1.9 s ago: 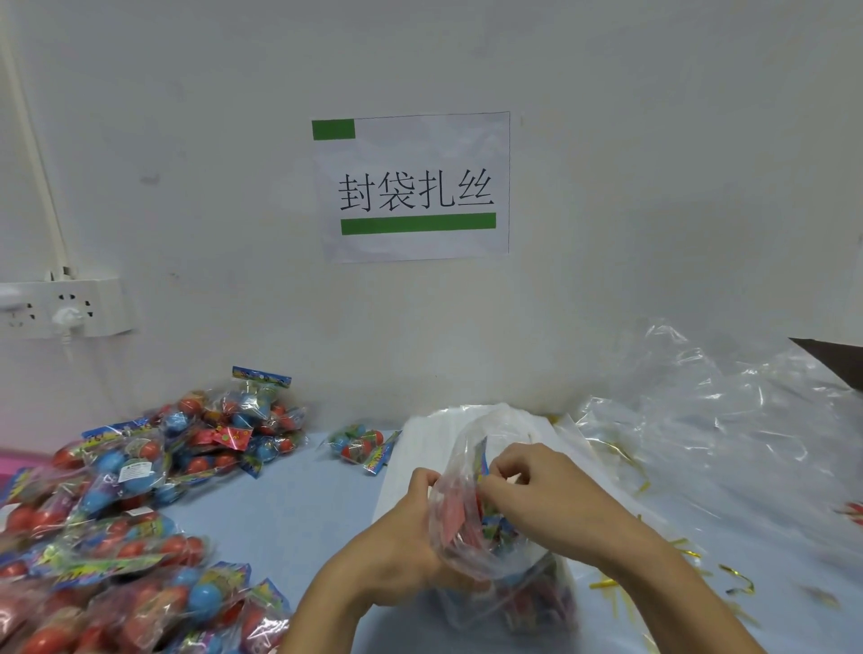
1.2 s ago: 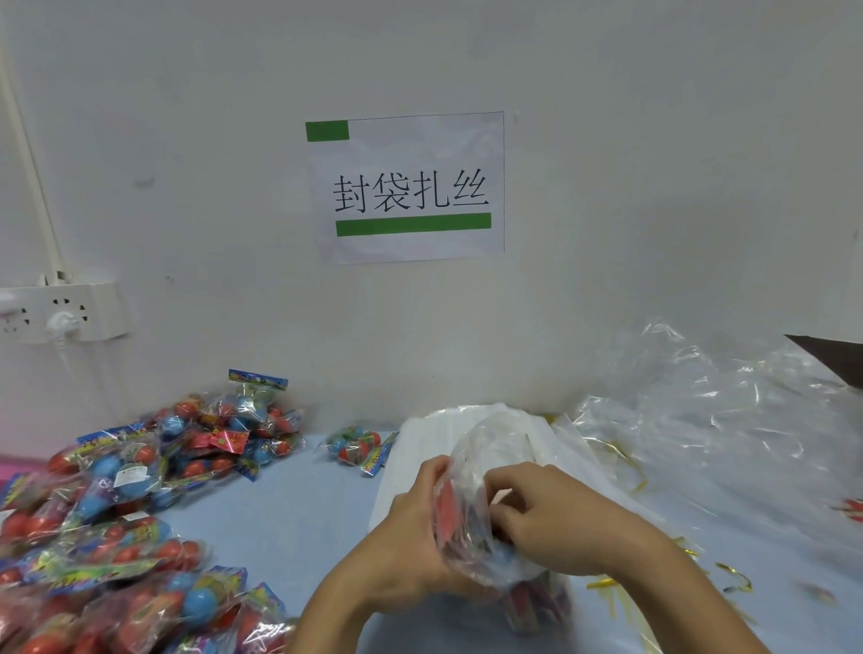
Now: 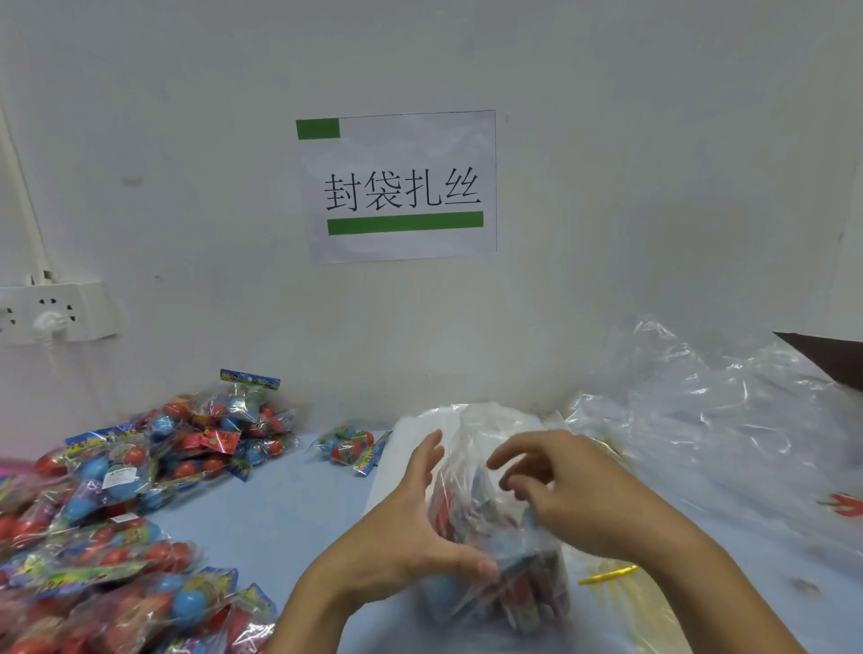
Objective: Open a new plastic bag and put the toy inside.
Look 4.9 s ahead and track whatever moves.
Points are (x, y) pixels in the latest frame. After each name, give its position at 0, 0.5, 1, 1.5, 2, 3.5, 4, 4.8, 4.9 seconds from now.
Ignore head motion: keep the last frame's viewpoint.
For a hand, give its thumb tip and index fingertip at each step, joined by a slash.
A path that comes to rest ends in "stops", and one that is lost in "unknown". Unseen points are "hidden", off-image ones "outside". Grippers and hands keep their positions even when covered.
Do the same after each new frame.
clear plastic bag of toy packets: (496, 539) (506, 559) (502, 550) (491, 532) (484, 541) (464, 528) (480, 523) (482, 534) (486, 533)
left hand: (502, 573)/(451, 422) (516, 489)/(492, 428) (497, 469)/(486, 428) (391, 415)/(414, 420) (423, 425)/(406, 438) (433, 435)/(441, 432) (479, 437)/(467, 433) (383, 388)/(379, 375) (381, 391)/(367, 378)
right hand: (519, 476)/(487, 479) (503, 512)/(529, 488) (515, 486)/(497, 476) (595, 376)/(564, 360) (503, 488)/(508, 475) (509, 451)/(517, 433) (472, 523)/(476, 481) (498, 399)/(494, 380) (522, 382)/(515, 385)

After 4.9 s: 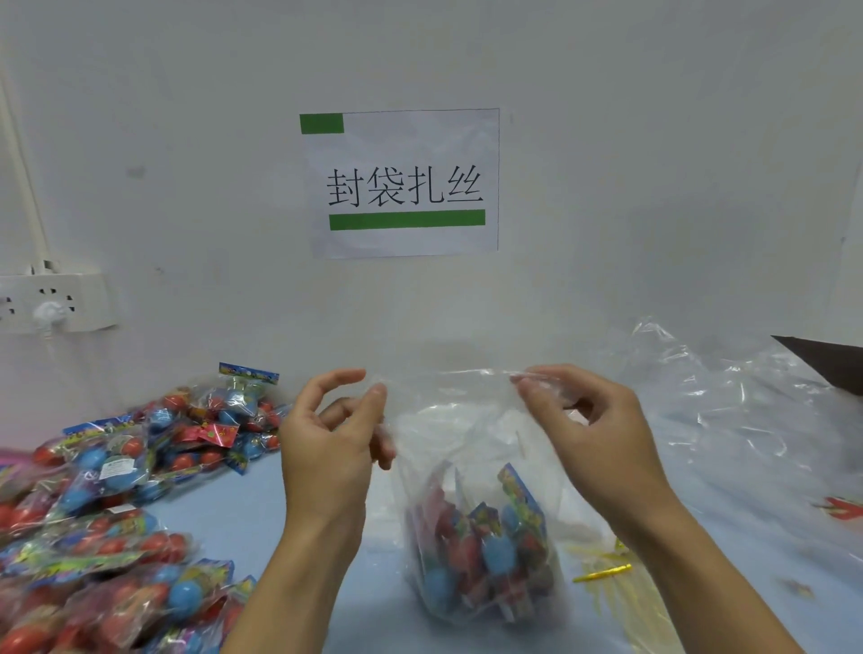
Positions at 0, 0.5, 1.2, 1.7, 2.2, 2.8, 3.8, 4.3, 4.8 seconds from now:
clear plastic bag of toy packets: (483, 529) (491, 525) (474, 536) (461, 518) (497, 490) (524, 492) (517, 539) (493, 488) (507, 476)
left hand: (380, 386)/(367, 373) (424, 421)/(381, 378) (469, 435)/(468, 437) (476, 451)/(478, 442) (493, 487)/(508, 469) (501, 494)/(525, 473) (530, 474)/(491, 407) (484, 427)/(462, 405) (456, 438)/(500, 470)
right hand: (521, 380)/(514, 383) (566, 357)/(549, 363) (506, 398)/(515, 386) (414, 579)/(426, 500) (437, 519)/(417, 497) (456, 519)/(447, 512) (487, 471)/(472, 490) (530, 394)/(486, 408) (549, 385)/(503, 422)

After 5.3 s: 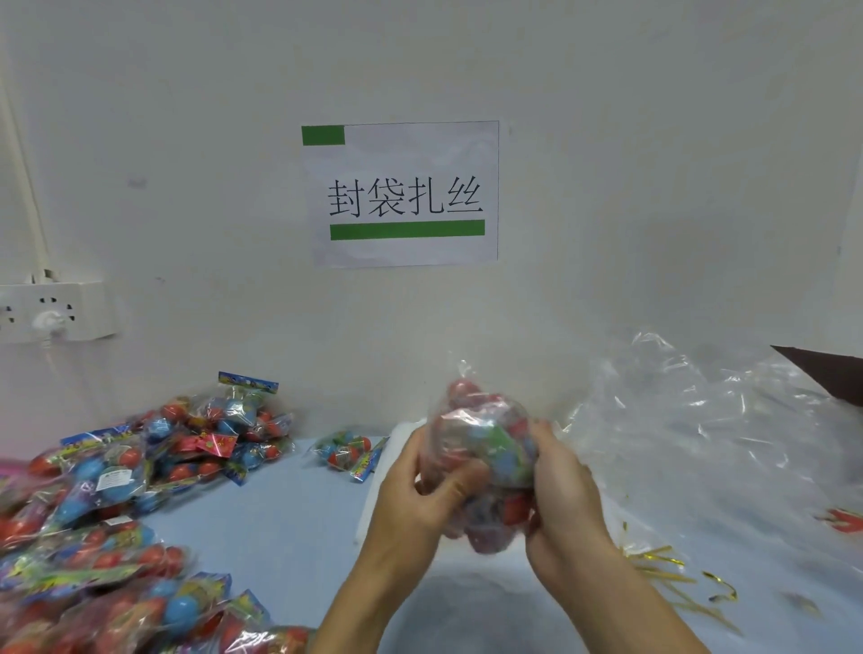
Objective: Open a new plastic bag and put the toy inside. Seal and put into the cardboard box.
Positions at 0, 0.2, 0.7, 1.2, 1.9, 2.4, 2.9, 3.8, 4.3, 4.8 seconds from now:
clear plastic bag of toy packets: (483, 461) (468, 488) (520, 473) (493, 510) (502, 577) (477, 586) (484, 574) (482, 561) (483, 561) (486, 574)
gold twist tie: hidden hidden hidden hidden hidden hidden hidden (606, 591) (593, 592) (498, 482)
left hand: (500, 465)/(471, 429) (457, 426)/(484, 457) (505, 531)/(479, 424) (460, 448)/(488, 464) (508, 481)/(501, 483) (462, 458)/(473, 494) (468, 458)/(482, 479) (466, 454)/(479, 464) (469, 455)/(480, 465) (474, 460)/(480, 453)
right hand: (534, 413)/(489, 427) (499, 403)/(472, 393) (576, 408)/(526, 421) (492, 406)/(458, 410) (472, 498)/(430, 505) (441, 506)/(485, 534) (464, 475)/(456, 506) (603, 578)/(596, 579) (593, 598)/(596, 586) (505, 483)/(502, 496)

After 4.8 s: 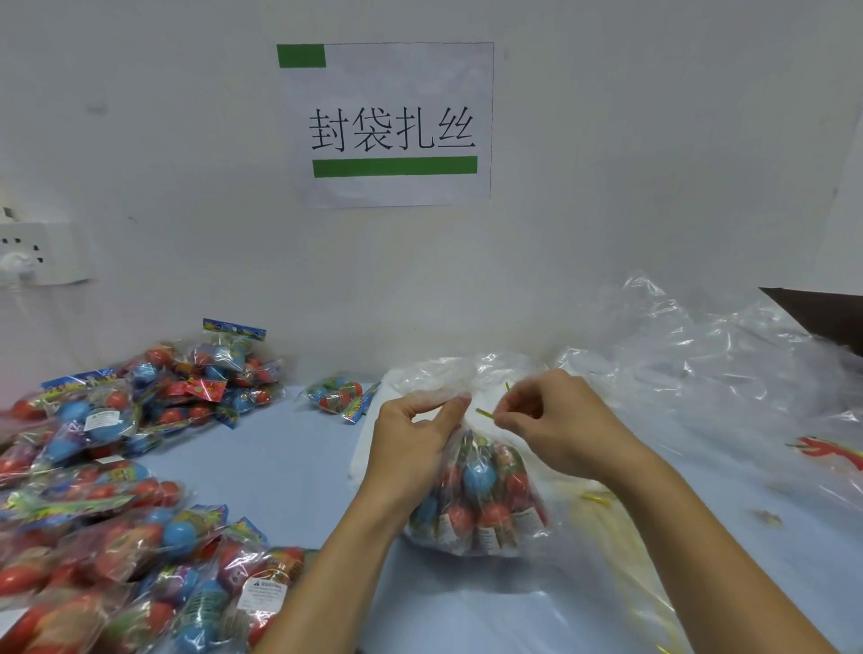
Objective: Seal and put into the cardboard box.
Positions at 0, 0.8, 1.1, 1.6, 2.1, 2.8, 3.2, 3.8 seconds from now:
gold twist tie: (488, 414) (463, 413) (469, 413) (471, 417) (474, 414) hidden hidden hidden
left hand: (464, 393)/(470, 387) (473, 400)/(482, 396) (472, 395)/(485, 392) (473, 389)/(491, 401) (479, 389)/(499, 387) (479, 407)/(485, 401) stops
right hand: (495, 415)/(492, 426) (481, 414)/(480, 428) (479, 412)/(479, 424) (485, 411)/(472, 426) (478, 424)/(475, 422) (461, 432)/(459, 425) (467, 439)/(450, 408) (462, 430)/(444, 405)

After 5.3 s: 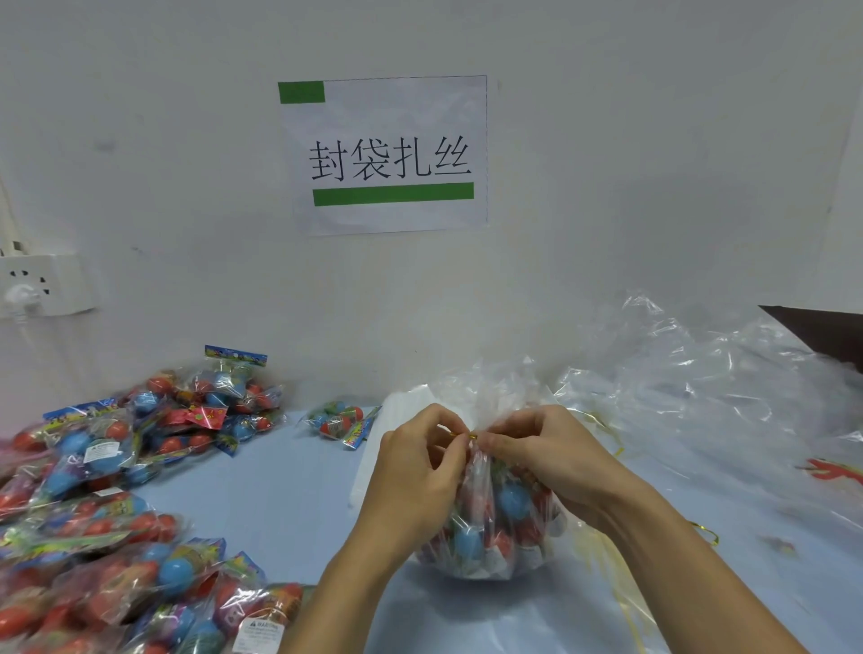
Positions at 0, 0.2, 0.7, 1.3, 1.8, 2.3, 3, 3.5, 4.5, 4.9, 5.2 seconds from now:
left hand: (462, 433)/(469, 443) (464, 437)/(473, 441) (468, 429)/(480, 445) (477, 433)/(481, 441) (468, 431)/(489, 439) (451, 432)/(469, 430) (466, 428)/(480, 438) (473, 443)/(480, 443) (472, 434)/(485, 437) (472, 433)/(485, 433) (469, 426)/(477, 440)
right hand: (476, 441)/(472, 444) (480, 442)/(474, 442) (479, 439)/(470, 442) (480, 438)/(479, 442) (486, 436)/(479, 440) (485, 433)/(477, 444) (480, 436)/(478, 448) (482, 428)/(480, 451) (482, 441)/(481, 454) (472, 409)/(463, 438) (468, 414)/(467, 432)

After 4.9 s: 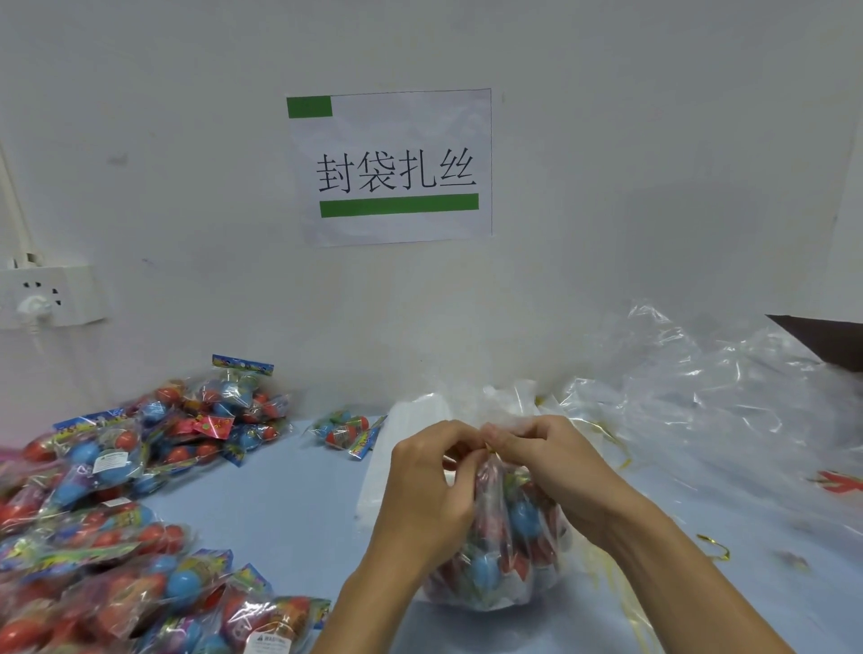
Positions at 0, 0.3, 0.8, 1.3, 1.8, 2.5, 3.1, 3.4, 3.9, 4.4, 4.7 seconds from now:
clear plastic bag of toy packets: (499, 539) (492, 535) (487, 541) (484, 534) (488, 533) (478, 527) (485, 534) (491, 522) (517, 528) (516, 518) (515, 503)
gold twist tie: (485, 445) (476, 439) (472, 453) (475, 445) (487, 450) (471, 445) (474, 444) (483, 442) (505, 434) (504, 430) (521, 424)
left hand: (479, 445)/(492, 445) (476, 438)/(484, 452) (461, 439)/(484, 482) (462, 424)/(471, 468) (478, 449)/(487, 443) (459, 452)/(479, 463) (471, 437)/(469, 473) (471, 431)/(474, 434) (519, 440)/(527, 455) (513, 442)/(506, 449) (515, 439)/(496, 421)
right hand: (478, 421)/(470, 450) (474, 425)/(473, 444) (461, 437)/(468, 460) (476, 421)/(475, 444) (480, 419)/(471, 434) (465, 420)/(497, 469) (471, 418)/(492, 465) (481, 415)/(491, 450) (495, 405)/(493, 424) (489, 404)/(502, 439) (512, 392)/(513, 422)

